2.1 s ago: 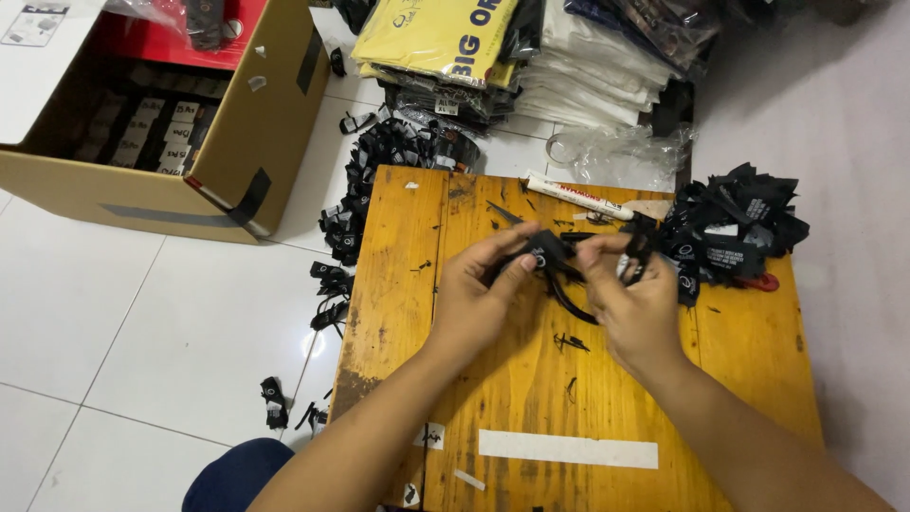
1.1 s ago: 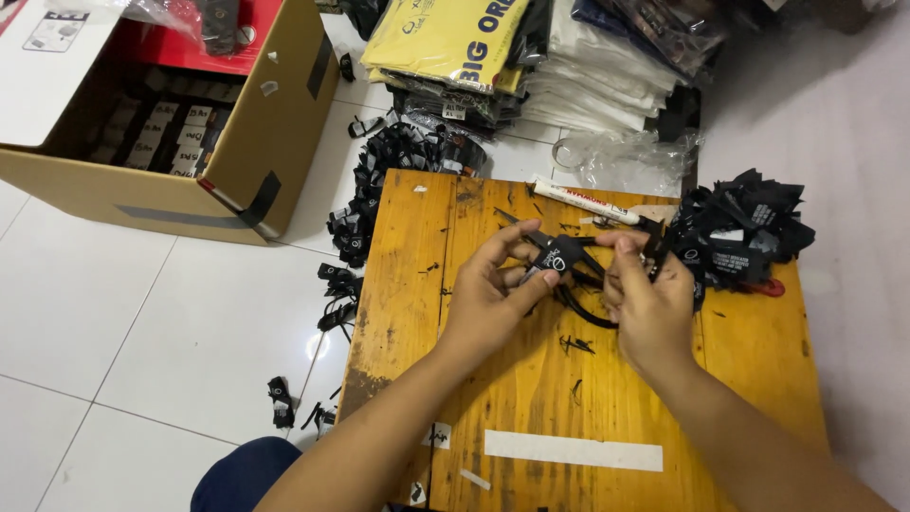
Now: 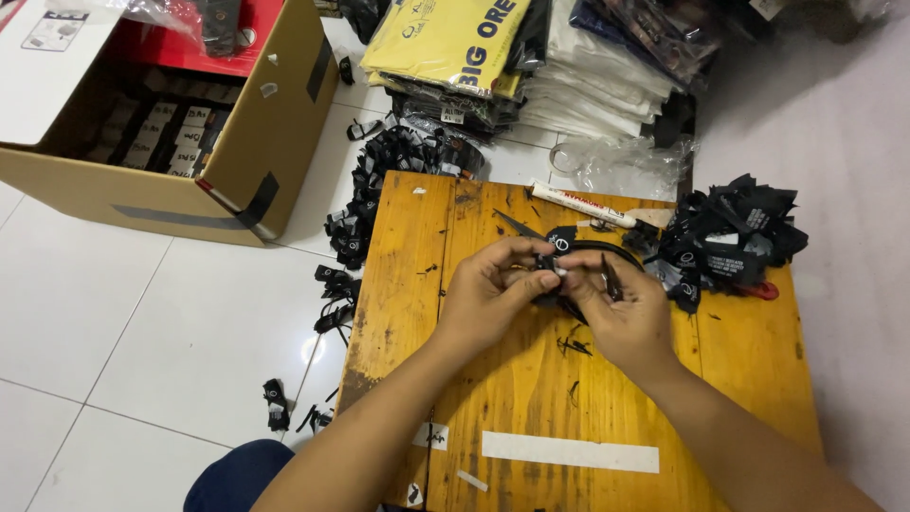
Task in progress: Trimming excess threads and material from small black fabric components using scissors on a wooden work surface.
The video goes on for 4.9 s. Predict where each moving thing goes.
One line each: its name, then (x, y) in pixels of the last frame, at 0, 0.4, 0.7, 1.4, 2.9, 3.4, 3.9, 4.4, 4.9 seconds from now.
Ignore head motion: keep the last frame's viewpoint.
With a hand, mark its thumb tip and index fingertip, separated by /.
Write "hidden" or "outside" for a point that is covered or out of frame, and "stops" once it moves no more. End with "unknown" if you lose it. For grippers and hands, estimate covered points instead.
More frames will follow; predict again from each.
black printed fabric label: (555, 260) (559, 268) (557, 274) (549, 272) (537, 267) stops
small black thread snips: (611, 280) (624, 275) (626, 276) (624, 275) (574, 286) stops
left hand: (553, 279)/(544, 245) (562, 278)/(558, 264) (560, 271)/(566, 268) (561, 286)/(559, 272) (541, 265)/(542, 264) stops
right hand: (560, 272)/(560, 256) (569, 271)/(573, 256) (564, 272)/(577, 260) (570, 271)/(576, 259) (580, 251)/(565, 315) (580, 253)/(574, 318) (581, 253)/(580, 316) stops

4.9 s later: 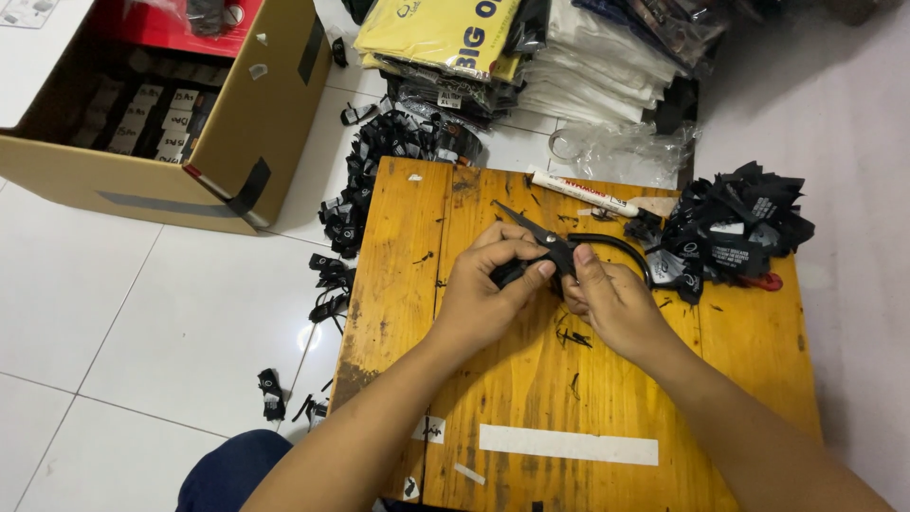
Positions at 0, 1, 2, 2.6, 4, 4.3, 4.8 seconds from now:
black printed fabric label: (537, 263) (557, 253) (556, 271) (555, 278) (550, 265) (541, 254) (537, 258)
small black thread snips: (572, 276) (632, 262) (651, 261) (627, 278) (631, 275) (610, 276) (577, 279)
left hand: (549, 263)/(549, 259) (554, 266)/(556, 215) (549, 259)/(583, 255) (551, 260)/(565, 253) (559, 281)/(556, 277) (539, 263)/(544, 262) (550, 267)/(548, 262)
right hand: (582, 242)/(584, 309) (570, 259)/(595, 267) (599, 249)/(605, 229) (568, 259)/(564, 258) (581, 266)/(575, 260) (642, 242)/(580, 283) (587, 247)/(564, 305)

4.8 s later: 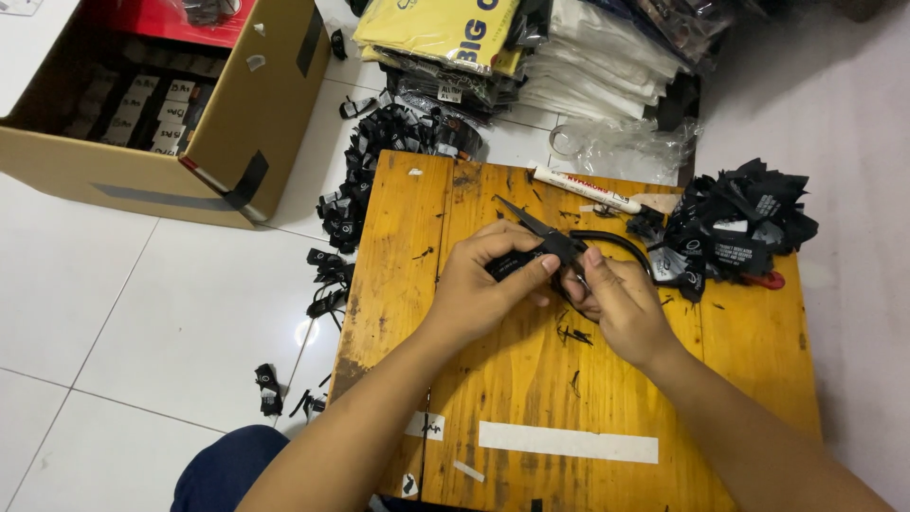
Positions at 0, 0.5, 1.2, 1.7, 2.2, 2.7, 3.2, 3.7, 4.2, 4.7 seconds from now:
small black thread snips: (580, 276) (578, 273) (576, 274) (576, 273) (576, 272) (574, 275) (574, 274) (573, 274) (579, 267) (647, 233)
left hand: (553, 264)/(551, 259) (556, 267)/(554, 260) (557, 267)/(554, 259) (556, 266)/(554, 258) (559, 268)/(557, 257) (554, 267)/(548, 258) (555, 271)/(553, 260) (554, 268)/(552, 260) (556, 266)/(554, 258) (557, 268)/(551, 213)
right hand: (591, 244)/(566, 303) (589, 241)/(572, 303) (589, 245)/(582, 307) (589, 243)/(584, 307) (588, 243)/(586, 306) (584, 244)/(585, 307) (585, 245)/(590, 308) (585, 245)/(590, 311) (602, 240)/(587, 301) (619, 230)/(595, 248)

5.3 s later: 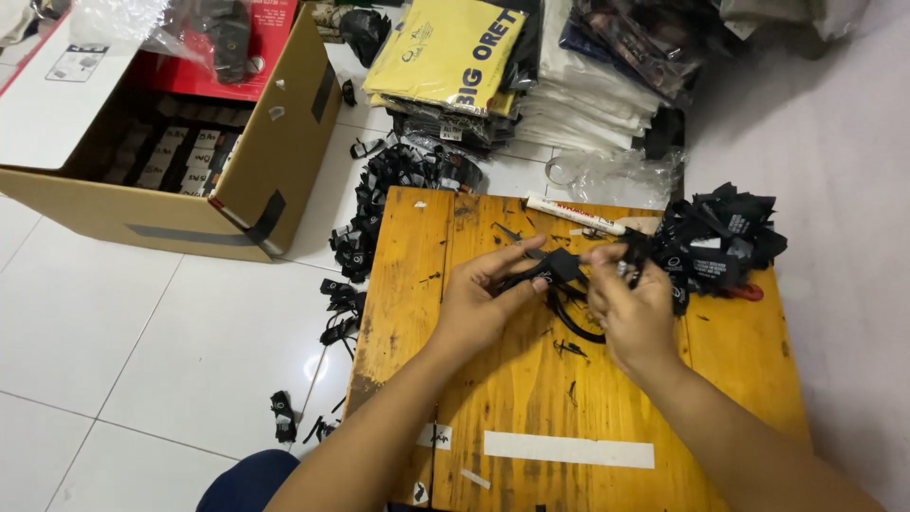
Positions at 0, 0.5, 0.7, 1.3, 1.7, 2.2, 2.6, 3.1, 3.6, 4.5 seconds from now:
black printed fabric label: (550, 269) (554, 267) (558, 263) (537, 298) (544, 301) (534, 295) (534, 291) (537, 290) (538, 278) (523, 280)
small black thread snips: (633, 257) (628, 259) (628, 257) (606, 295) (608, 291) (612, 293) (618, 289) (615, 289) (609, 286) (564, 289)
left hand: (549, 288)/(541, 244) (554, 306)/(526, 226) (544, 290)/(517, 229) (536, 283)/(529, 244) (544, 283)/(564, 285) (563, 290)/(558, 283) (554, 291)/(543, 272) (534, 273)/(547, 272) (550, 290)/(546, 290) (547, 284)/(546, 272)
right hand: (595, 254)/(585, 257) (572, 268)/(581, 260) (582, 272)/(588, 269) (549, 295)/(557, 286) (557, 287)/(563, 279) (566, 282)/(571, 274) (567, 277)/(571, 274) (566, 279)/(571, 274) (571, 284)/(564, 279) (577, 266)/(562, 319)

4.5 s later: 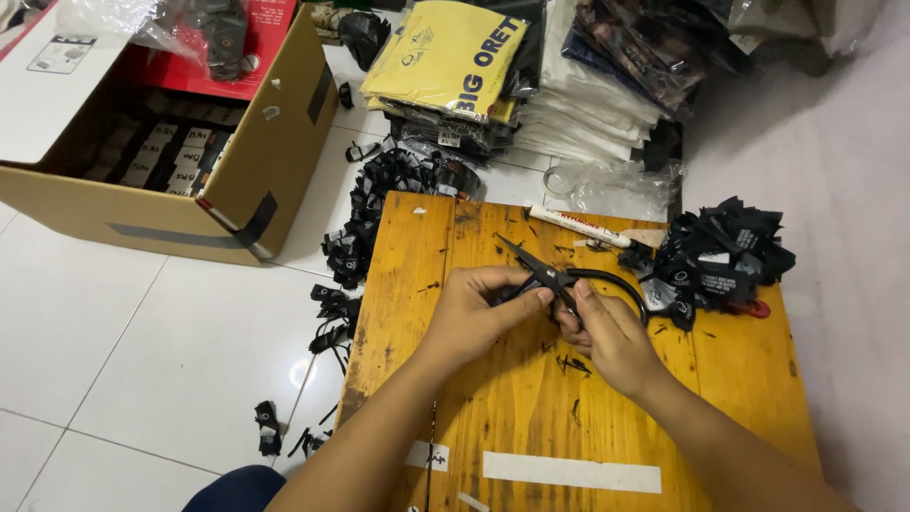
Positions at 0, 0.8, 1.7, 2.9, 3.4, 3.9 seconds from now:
right hand: (585, 278)/(567, 333) (583, 280)/(578, 340) (580, 278)/(584, 343) stops

